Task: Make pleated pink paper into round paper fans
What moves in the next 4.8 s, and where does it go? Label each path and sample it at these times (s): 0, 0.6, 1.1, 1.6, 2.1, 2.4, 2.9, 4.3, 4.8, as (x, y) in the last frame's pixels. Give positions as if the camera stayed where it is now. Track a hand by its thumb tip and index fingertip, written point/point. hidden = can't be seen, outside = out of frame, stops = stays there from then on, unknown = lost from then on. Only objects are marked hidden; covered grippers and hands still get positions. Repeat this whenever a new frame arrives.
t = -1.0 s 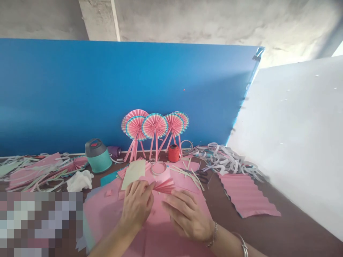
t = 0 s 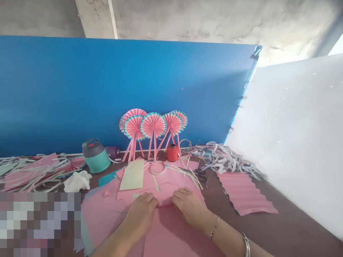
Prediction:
pleated pink paper with pale striped edges: (164, 202) (163, 199) (163, 197) (163, 197) (163, 197) (162, 197) (160, 185) (163, 199) (163, 199)
left hand: (150, 207)/(159, 210) (151, 197)/(157, 201) (150, 195)/(157, 200) (151, 196)/(157, 200) (154, 200)/(165, 200) (140, 199)/(152, 208) (133, 189)/(141, 185) (154, 202)/(159, 205) (152, 201)/(161, 203)
right hand: (177, 206)/(173, 207) (175, 197)/(173, 200) (175, 194)/(173, 198) (175, 194)/(174, 199) (174, 199)/(166, 200) (181, 199)/(174, 202) (180, 194)/(174, 196) (171, 201)/(169, 204) (177, 201)/(167, 200)

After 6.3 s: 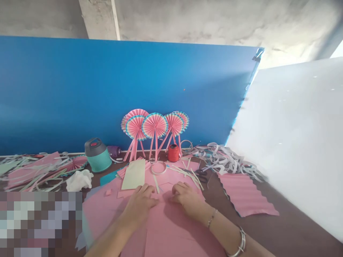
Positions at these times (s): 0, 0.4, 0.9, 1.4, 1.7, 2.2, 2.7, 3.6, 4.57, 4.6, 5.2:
pleated pink paper with pale striped edges: (163, 198) (162, 197) (161, 189) (152, 195) (155, 214) (161, 206) (165, 207) (164, 201) (163, 202) (163, 202) (164, 176)
left hand: (148, 201)/(159, 206) (139, 197)/(151, 199) (143, 183)/(143, 175) (156, 189)/(159, 199) (166, 209)/(170, 197) (163, 211)/(163, 207) (152, 211)/(160, 214) (151, 202)/(159, 206) (139, 209)/(145, 219) (139, 210)/(145, 219) (151, 187)/(150, 177)
right hand: (178, 202)/(170, 204) (183, 203)/(176, 202) (176, 191)/(176, 191) (173, 207)/(164, 206) (170, 207)/(162, 205) (172, 203)/(168, 203) (177, 205)/(173, 208) (178, 200)/(169, 200) (181, 203)/(179, 205) (181, 204)/(179, 205) (179, 187)/(177, 185)

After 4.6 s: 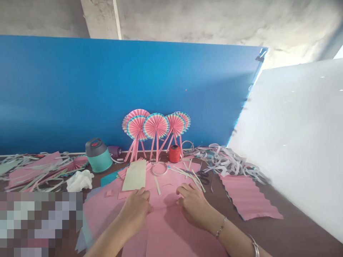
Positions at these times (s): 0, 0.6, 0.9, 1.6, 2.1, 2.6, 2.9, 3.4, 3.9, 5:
pleated pink paper with pale striped edges: (164, 203) (165, 177) (162, 185) (162, 185) (160, 193) (162, 194) (161, 195) (161, 194) (163, 196) (166, 200)
pleated pink paper with blue striped edges: (249, 197) (249, 197) (249, 197) (249, 197) (249, 197) (246, 198) (227, 208) (183, 184) (177, 191) (176, 191)
left hand: (140, 211)/(146, 221) (151, 188)/(151, 179) (167, 192)/(168, 188) (167, 190)/(169, 193) (161, 188)/(158, 188) (166, 189)/(161, 189) (165, 189)/(162, 189) (162, 186)/(168, 186) (167, 189)/(167, 191) (172, 195)/(173, 200)
right hand: (183, 206)/(180, 207) (181, 188)/(178, 187) (176, 196)/(172, 196) (166, 191)/(164, 193) (168, 195)/(165, 203) (253, 217)/(239, 205) (225, 212)/(219, 213) (188, 178)/(181, 176) (180, 186)/(177, 185) (179, 185)/(181, 189)

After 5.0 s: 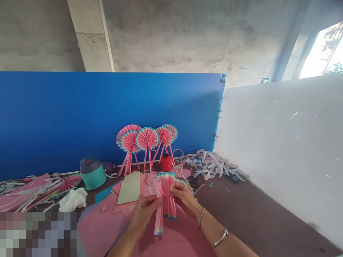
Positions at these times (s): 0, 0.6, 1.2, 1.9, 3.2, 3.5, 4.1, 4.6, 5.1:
pleated pink paper with pale striped edges: (159, 205) (162, 201) (159, 201) (160, 201) (154, 193) (157, 195) (157, 198) (158, 200) (162, 199)
pleated pink paper with blue striped edges: (168, 195) (169, 197) (168, 197) (167, 202) (163, 189) (164, 192) (165, 194) (165, 195) (170, 201)
thin white paper strip: (199, 188) (199, 188) (199, 188) (199, 188) (189, 188) (196, 198) (194, 192) (198, 199) (200, 199)
left hand: (163, 199)/(165, 205) (167, 199)/(171, 199) (164, 197)/(168, 195) (165, 198)/(170, 194) (155, 199)/(161, 194) (156, 201)/(164, 198) unknown
right hand: (169, 189)/(173, 193) (168, 189)/(168, 192) (168, 191)/(170, 196) (167, 193)/(170, 199) (175, 185)/(173, 183) (173, 187)/(169, 184) (181, 179)/(179, 181) (165, 191)/(164, 199) (166, 196)/(165, 201)

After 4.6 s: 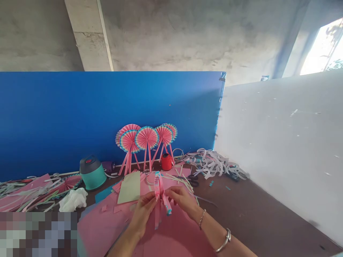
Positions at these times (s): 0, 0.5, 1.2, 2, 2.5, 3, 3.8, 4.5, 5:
pleated pink paper with pale striped edges: (158, 199) (162, 199) (150, 202) (145, 201) (140, 198) (136, 196) (137, 197) (143, 198) (136, 197)
pleated pink paper with blue striped edges: (165, 194) (169, 200) (171, 198) (160, 208) (155, 200) (152, 200) (153, 194) (158, 197) (155, 197)
left hand: (161, 196)/(163, 196) (166, 201)/(168, 201) (159, 192)/(157, 189) (155, 189)/(150, 203) (150, 187)/(146, 198) (143, 185)/(141, 195) (144, 184)/(144, 188) (150, 185)/(151, 188) (143, 184)/(141, 188)
right hand: (165, 190)/(164, 198) (166, 195)/(165, 200) (167, 189)/(169, 196) (158, 212)/(161, 210) (164, 216)/(155, 204) (156, 210)/(155, 189) (161, 197)/(155, 200) (159, 204)/(157, 201) (159, 205)/(161, 215)

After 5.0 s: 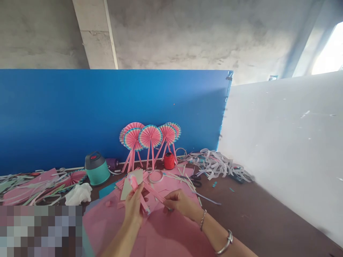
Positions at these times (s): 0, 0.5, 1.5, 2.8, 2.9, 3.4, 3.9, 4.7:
pleated pink paper with pale striped edges: (139, 194) (143, 195) (167, 207) (173, 205) (172, 205) (172, 214) (170, 219) (150, 194)
pleated pink paper with blue striped edges: (158, 196) (165, 190) stops
left hand: (146, 182)/(144, 185) (148, 180)/(149, 186) (170, 199)/(175, 195) (177, 227)/(181, 211) (178, 227)/(181, 211) (170, 207)/(174, 193) (169, 197)/(167, 198) (140, 180)/(138, 184)
right hand: (162, 204)/(163, 213) (172, 194)/(169, 193) (166, 193)/(166, 196) (175, 183)/(177, 190) (176, 183)/(177, 188) (172, 188)/(171, 191) (164, 198)/(168, 205) (161, 206)/(162, 215)

